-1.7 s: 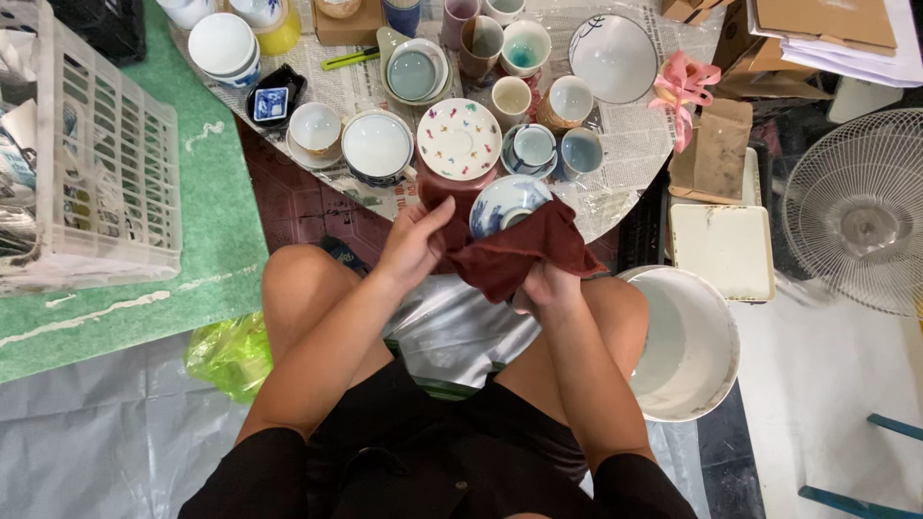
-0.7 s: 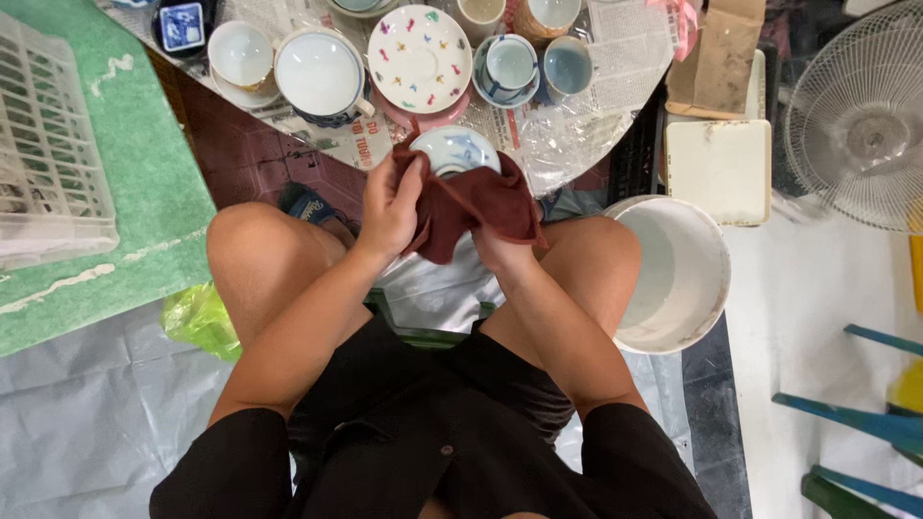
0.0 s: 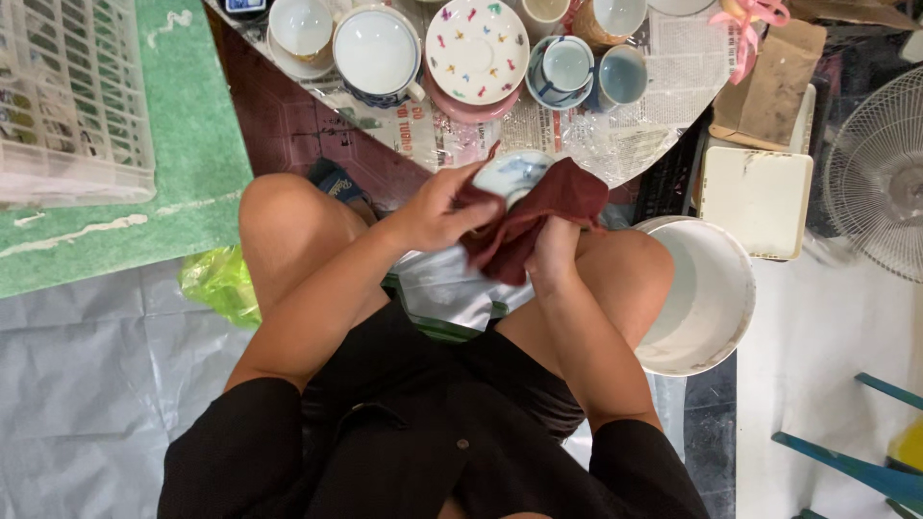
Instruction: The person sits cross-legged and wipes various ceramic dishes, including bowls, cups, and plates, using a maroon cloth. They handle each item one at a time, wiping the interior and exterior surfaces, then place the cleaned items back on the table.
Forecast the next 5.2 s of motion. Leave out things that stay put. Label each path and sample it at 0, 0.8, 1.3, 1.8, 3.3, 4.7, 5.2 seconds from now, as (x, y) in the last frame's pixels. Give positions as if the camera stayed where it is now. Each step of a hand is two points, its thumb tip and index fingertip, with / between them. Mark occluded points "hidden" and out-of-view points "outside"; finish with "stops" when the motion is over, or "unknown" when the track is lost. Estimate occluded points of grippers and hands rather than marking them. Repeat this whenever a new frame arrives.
maroon cloth: (534, 216) (516, 222) (541, 200) (499, 239) (525, 215) (593, 228) (443, 178)
white ceramic lid with blue painting: (515, 180) (503, 181) (504, 166) (496, 183) (493, 183) (485, 204) (408, 174)
left hand: (489, 213)/(500, 176) (474, 175)/(476, 190) (470, 182)/(480, 148) (480, 207)/(477, 192) (509, 234)/(521, 148) (465, 220)/(494, 166) (377, 149)/(452, 135)
right hand: (560, 184)/(545, 177) (537, 190)/(525, 179) (544, 182)/(542, 156) (538, 191)/(532, 177) (542, 184)/(532, 160) (530, 234)/(573, 155) (453, 233)/(434, 208)

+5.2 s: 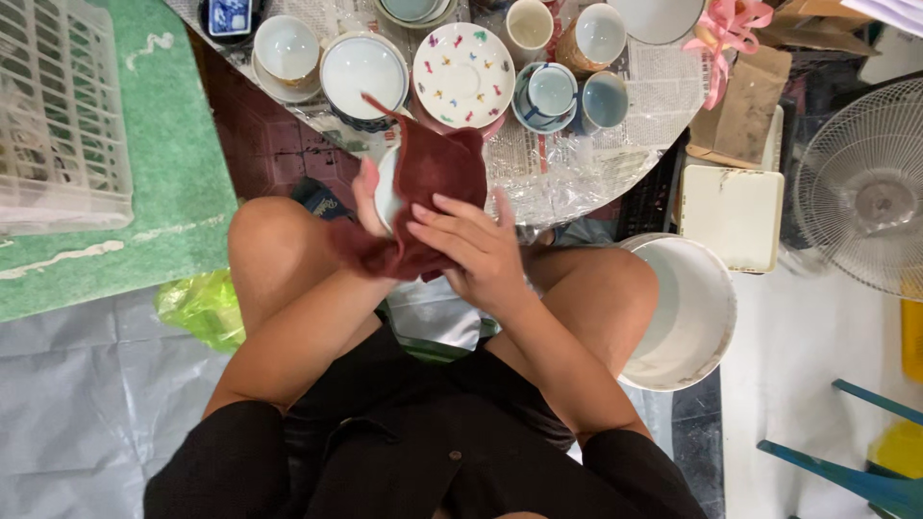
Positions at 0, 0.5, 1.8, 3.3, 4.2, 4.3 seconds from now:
maroon cloth: (430, 195) (456, 234) (477, 192) (462, 197) (489, 235) (488, 243)
white ceramic lid with blue painting: (395, 190) (435, 208) (456, 194) (426, 207) (478, 226) (476, 223)
left hand: (363, 168)/(438, 150) (443, 220)/(489, 204) (434, 200)/(448, 161) (396, 181)/(455, 184) (485, 284)/(484, 184) (487, 282)/(483, 185)
right hand: (442, 248)/(422, 225) (448, 260)/(447, 213) (468, 245)/(458, 198) (449, 242)/(432, 219) (493, 189)/(462, 170) (491, 190)/(460, 168)

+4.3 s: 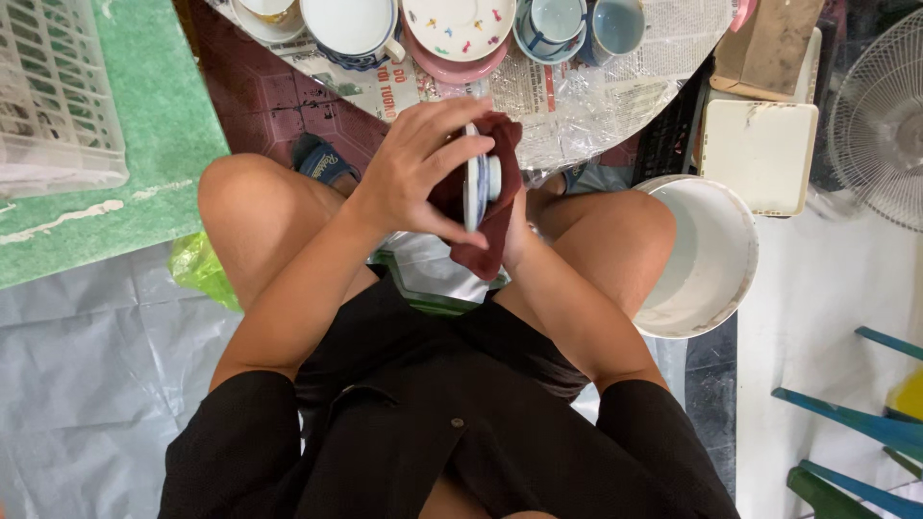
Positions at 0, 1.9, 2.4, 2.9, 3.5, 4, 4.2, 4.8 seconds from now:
maroon cloth: (493, 202) (552, 153) (541, 160) (545, 164) (528, 155) (584, 289) (599, 353) (712, 406)
white ceramic lid with blue painting: (477, 180) hidden outside stops
white ceramic lid with blue rim: (349, 16) (349, 16) (349, 16) (355, 23) (343, 19) (606, 105) (715, 195) (731, 311)
right hand: (496, 144)/(463, 120) (590, 144)/(563, 114) (529, 155)/(508, 124) (550, 137)/(534, 102) (547, 137)/(540, 104) (563, 246)/(557, 216) (588, 297)/(590, 268) (662, 373)/(687, 357)

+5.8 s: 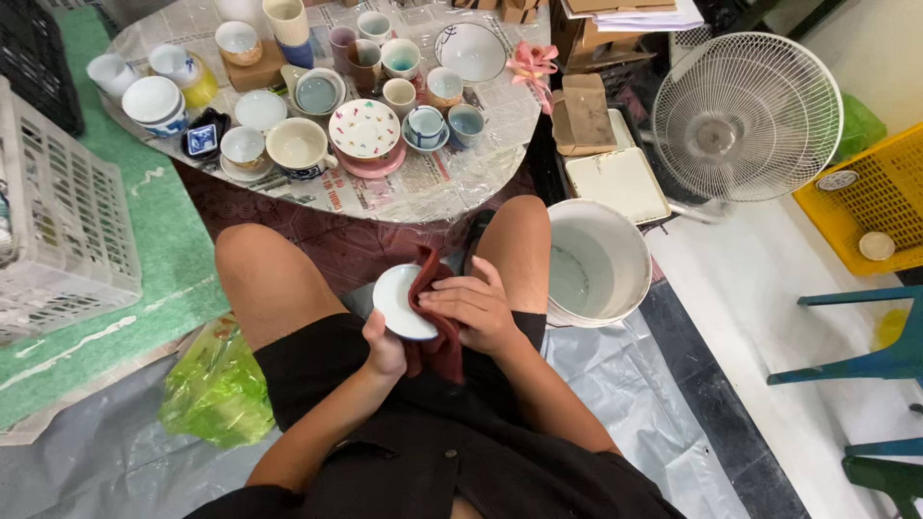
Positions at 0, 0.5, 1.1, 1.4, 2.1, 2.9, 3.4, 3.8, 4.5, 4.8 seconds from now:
maroon cloth: (436, 320) (425, 316) (435, 321) (437, 320) (444, 315) (387, 183) (405, 219) (394, 217) (400, 213) (401, 207)
white ceramic lid with blue rim: (405, 301) (403, 309) (416, 326) (418, 314) (427, 295) (369, 179) (376, 198) (375, 193) (361, 195) (363, 199)
left hand: (374, 315)/(417, 274) (405, 351)/(409, 264) (423, 372)/(415, 274) (411, 361)/(419, 271) (416, 311)/(432, 252) (336, 180)/(392, 181) (377, 229)/(381, 186) (388, 227)/(375, 178) (350, 218)/(377, 179) (336, 215)/(381, 183)
right hand: (432, 318)/(426, 308) (423, 339)/(412, 309) (431, 340)/(428, 318) (434, 346)/(424, 339) (434, 325)/(430, 304) (390, 204)/(369, 177) (398, 252)/(389, 234) (384, 243)/(380, 215) (388, 247)/(381, 234) (384, 233)/(380, 223)

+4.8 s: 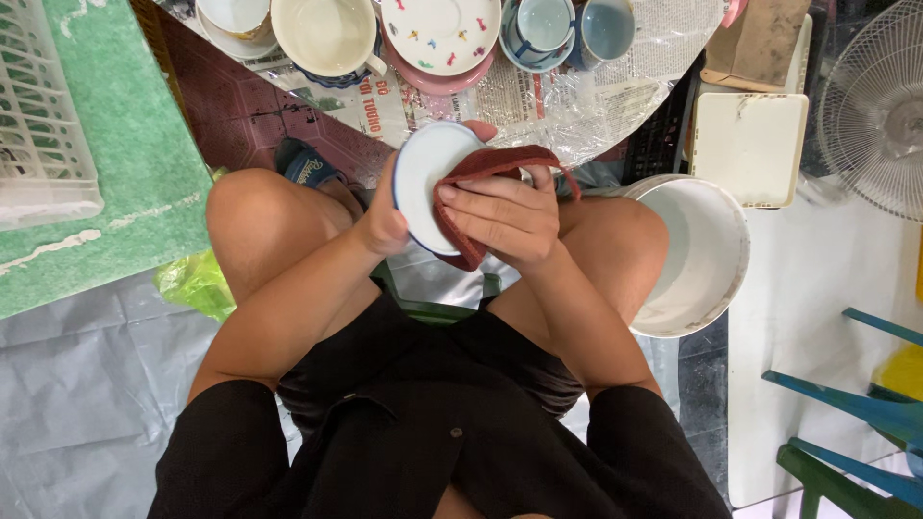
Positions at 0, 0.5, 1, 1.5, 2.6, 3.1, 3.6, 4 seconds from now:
maroon cloth: (487, 187) (484, 189) (483, 178) (479, 177) (517, 169) (508, 221) (507, 217) (575, 164)
white ceramic lid with blue rim: (438, 185) (456, 176) (469, 168) (493, 165) (470, 187) (485, 197) (483, 149) (521, 205)
left hand: (393, 220)/(471, 128) (424, 232)/(481, 110) (446, 226)/(478, 105) (416, 211)/(483, 121) (445, 170)/(467, 176) (461, 177)/(457, 201) (444, 145)/(453, 133) (471, 185)/(469, 184)
right hand: (452, 217)/(450, 205) (447, 227)/(452, 204) (448, 220)/(457, 193) (450, 223)/(452, 198) (482, 199)/(504, 194) (456, 227)/(514, 149) (489, 163)/(505, 132) (485, 177)/(488, 139)

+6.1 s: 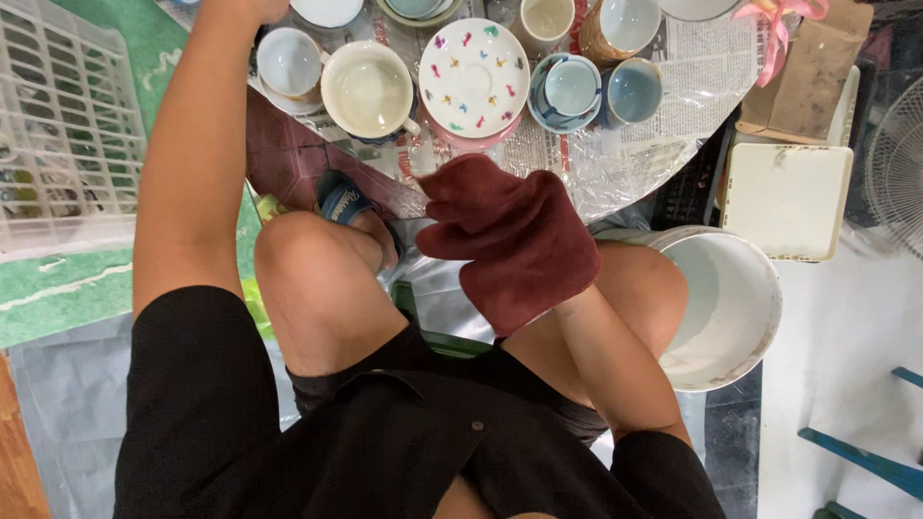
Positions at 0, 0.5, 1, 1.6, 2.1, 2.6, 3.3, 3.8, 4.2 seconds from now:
maroon cloth: (512, 242) (498, 230) (503, 212) (530, 189) (715, 340) (827, 404) (878, 428) (542, 272) (671, 207)
wide cream mug with blue pattern: (368, 89) (368, 89) (368, 89) (376, 91) (645, 238) (888, 372) (881, 339) (508, 202) (442, 171)
right hand: (449, 228)/(437, 215) (435, 248)/(430, 196) (477, 206)/(499, 154) (495, 174)/(518, 129) (704, 311)/(755, 300) (857, 391)/(881, 422) (890, 384)/(892, 391) (558, 224)/(557, 213) (754, 244)/(690, 146)

